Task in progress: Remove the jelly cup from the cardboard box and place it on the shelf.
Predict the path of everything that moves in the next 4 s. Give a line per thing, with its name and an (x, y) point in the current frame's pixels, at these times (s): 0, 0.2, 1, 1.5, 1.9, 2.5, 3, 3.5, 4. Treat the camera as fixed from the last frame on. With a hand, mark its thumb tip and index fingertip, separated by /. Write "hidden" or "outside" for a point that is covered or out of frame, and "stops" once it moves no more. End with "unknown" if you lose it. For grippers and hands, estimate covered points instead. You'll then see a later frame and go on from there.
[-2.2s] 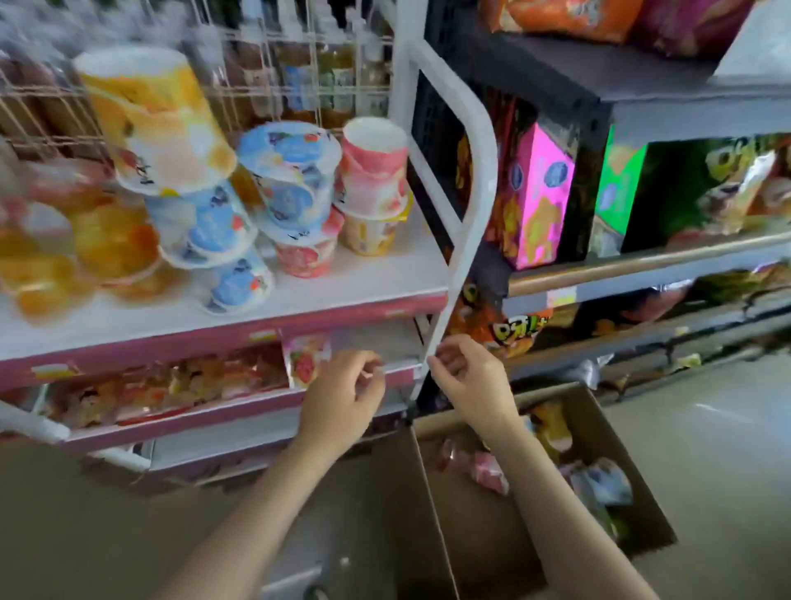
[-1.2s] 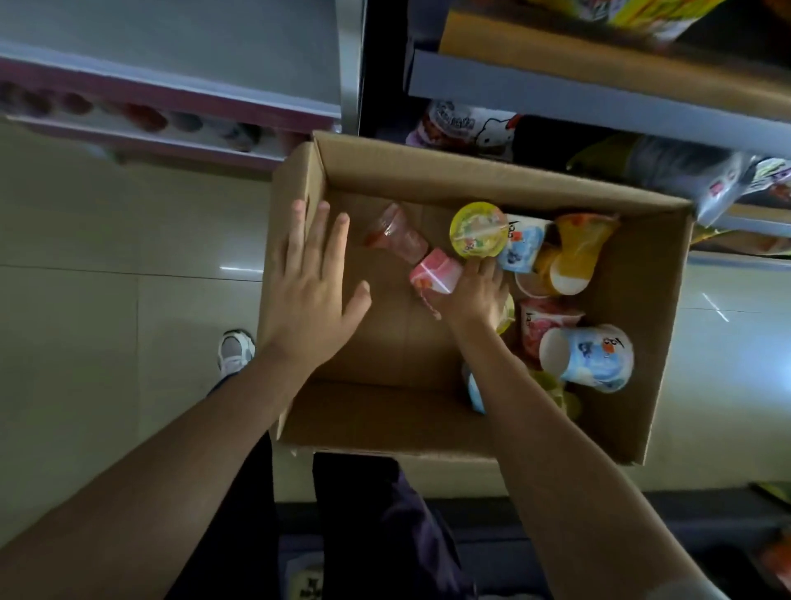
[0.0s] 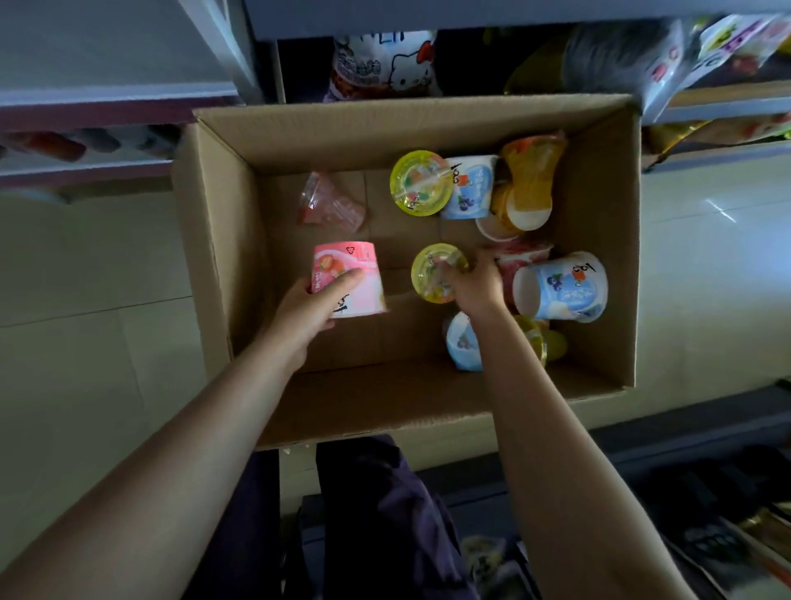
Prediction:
pink and white yogurt jelly cup: (349, 278) (345, 282) (313, 277) hidden hidden hidden hidden hidden hidden
green jelly cup: (439, 272) (416, 277) (390, 277) hidden hidden hidden hidden hidden hidden
left hand: (367, 273)/(352, 279) (361, 274)/(344, 278) (323, 268)/(321, 266) unknown
right hand: (435, 262)/(461, 253) (406, 276)/(439, 270) (394, 272)/(415, 268) unknown

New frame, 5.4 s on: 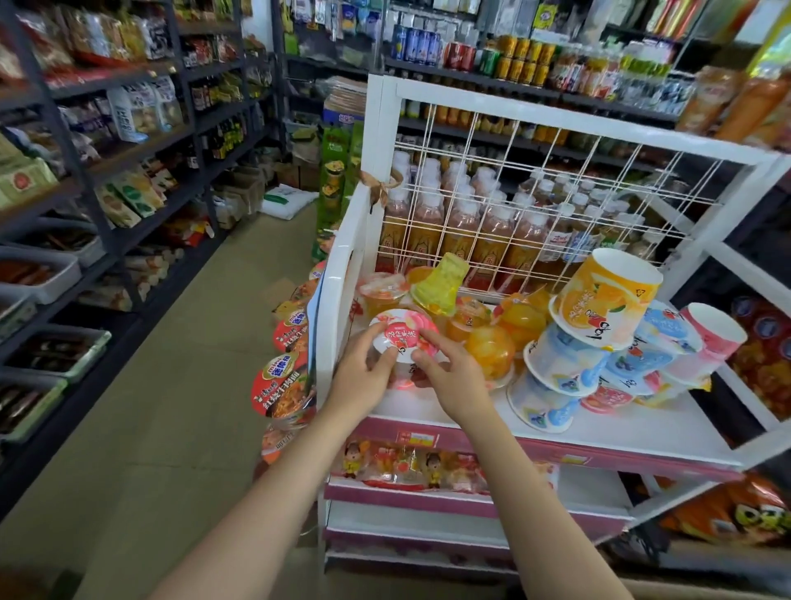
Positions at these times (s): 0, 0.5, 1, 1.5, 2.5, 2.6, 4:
pink and white yogurt jelly cup: (403, 346) (424, 359) stops
left hand: (392, 345)/(387, 319) (518, 410)/(508, 382) outside outside/(659, 585) outside outside outside
right hand: (412, 352)/(416, 323) (575, 446)/(568, 429) outside outside outside outside outside

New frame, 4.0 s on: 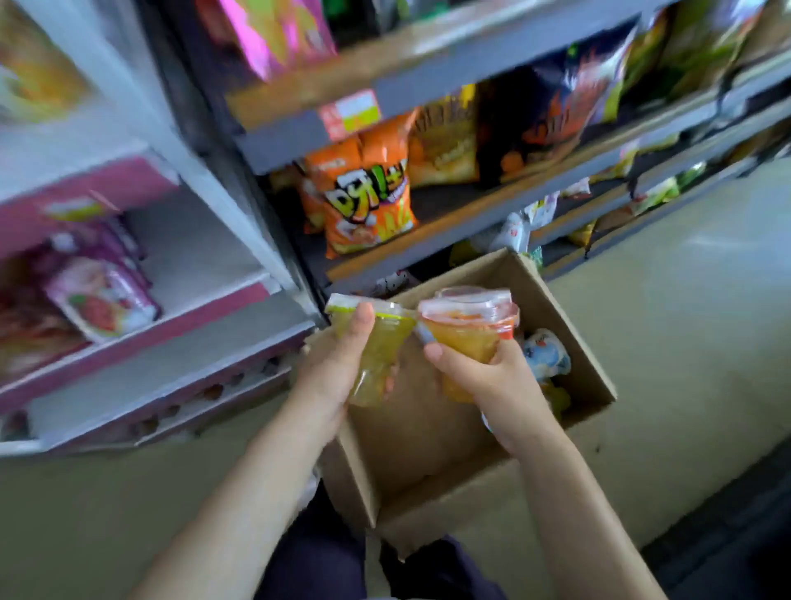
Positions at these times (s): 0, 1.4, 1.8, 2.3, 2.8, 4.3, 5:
green jelly cup: (371, 344) hidden outside outside stops
orange jelly cup: (467, 338) outside outside outside outside hidden hidden
right hand: (421, 358)/(430, 328) outside outside outside outside (388, 354)/(407, 337) (385, 364)/(392, 377)

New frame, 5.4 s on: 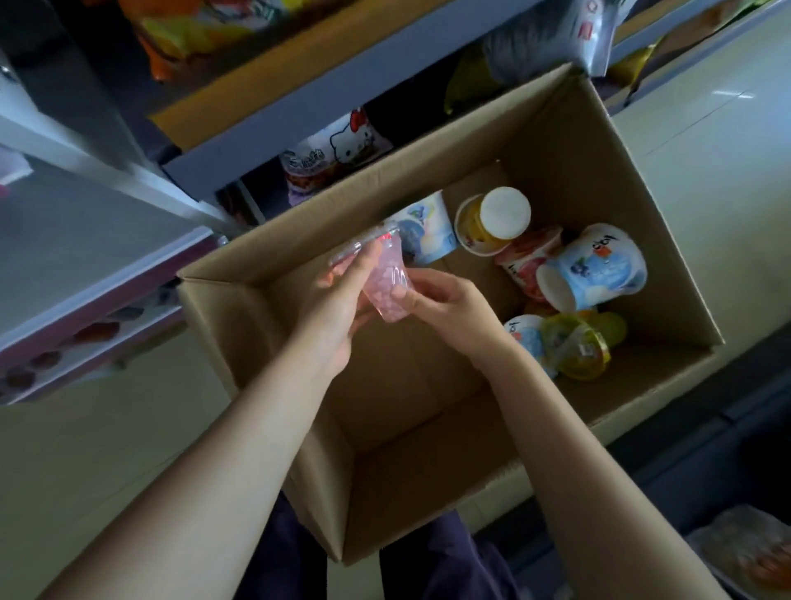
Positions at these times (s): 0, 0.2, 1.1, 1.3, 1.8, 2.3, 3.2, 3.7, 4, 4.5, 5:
clear pink jelly cup: (381, 272) (398, 268) (439, 324) (439, 324) (419, 320) (317, 357) hidden hidden hidden hidden hidden
blue yogurt jelly cup: (424, 229) (425, 225) (433, 263) (389, 282) (347, 316) (226, 367) hidden hidden hidden hidden hidden
left hand: (385, 243)/(369, 247) (367, 283)/(358, 275) (433, 274)/(432, 271) (414, 273)/(397, 263) (377, 303)/(346, 290) (214, 385)/(235, 335) unknown
right hand: (394, 291)/(391, 284) (430, 253)/(449, 236) (430, 285)/(435, 279) (409, 318)/(416, 300) (434, 315)/(437, 300) (291, 398)/(345, 358) unknown

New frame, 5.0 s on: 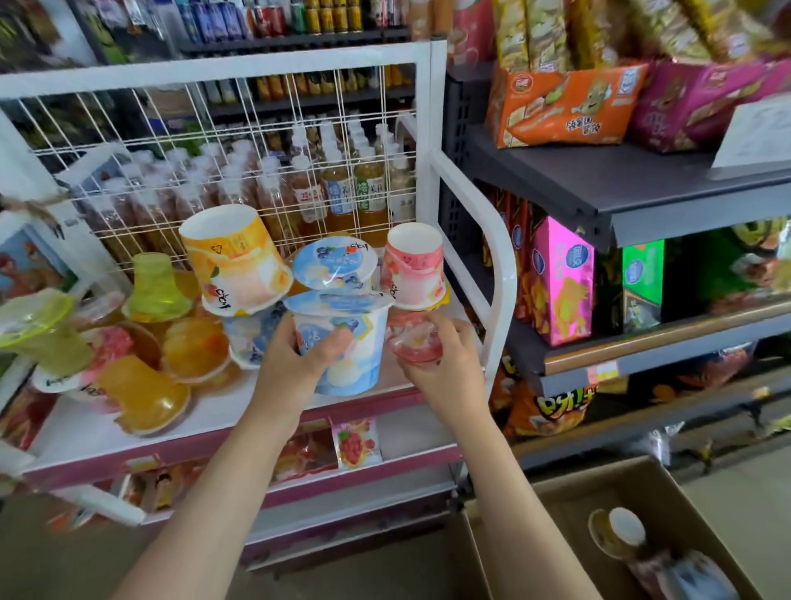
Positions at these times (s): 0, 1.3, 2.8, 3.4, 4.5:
blue yogurt jelly cup: (339, 341) (325, 153) (203, 242) hidden hidden
yellow yogurt jelly cup: (235, 260) (247, 260) (170, 275) hidden hidden
left hand: (349, 335)/(336, 302) (244, 191)/(199, 159) (125, 232)/(147, 212) (559, 503)/(551, 476) (662, 577)/(635, 550)
right hand: (397, 359)/(425, 314) (329, 189)/(350, 170) (250, 218)/(258, 218) (624, 539)/(644, 529) (682, 562)/outside

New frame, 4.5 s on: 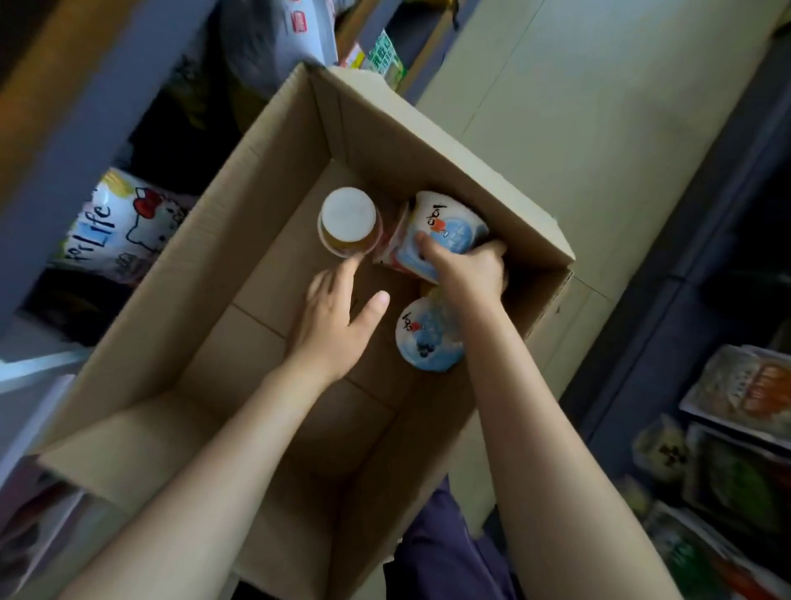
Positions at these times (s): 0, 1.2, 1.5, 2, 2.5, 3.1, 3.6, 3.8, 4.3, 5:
blue yogurt jelly cup: (438, 235) (275, 285) (267, 309) (266, 333) (246, 401) hidden hidden hidden hidden hidden
yellow yogurt jelly cup: (350, 221) (350, 221) (347, 205) (330, 243) (336, 299) hidden hidden hidden hidden hidden
left hand: (383, 291)/(358, 254) (292, 276)/(295, 255) (270, 291)/(277, 286) (267, 311)/(271, 309) (241, 390)/(248, 359) unknown
right hand: (414, 227)/(471, 239) (321, 301)/(324, 262) (328, 229)/(354, 170) (314, 265)/(344, 209) (327, 320)/(363, 317) unknown

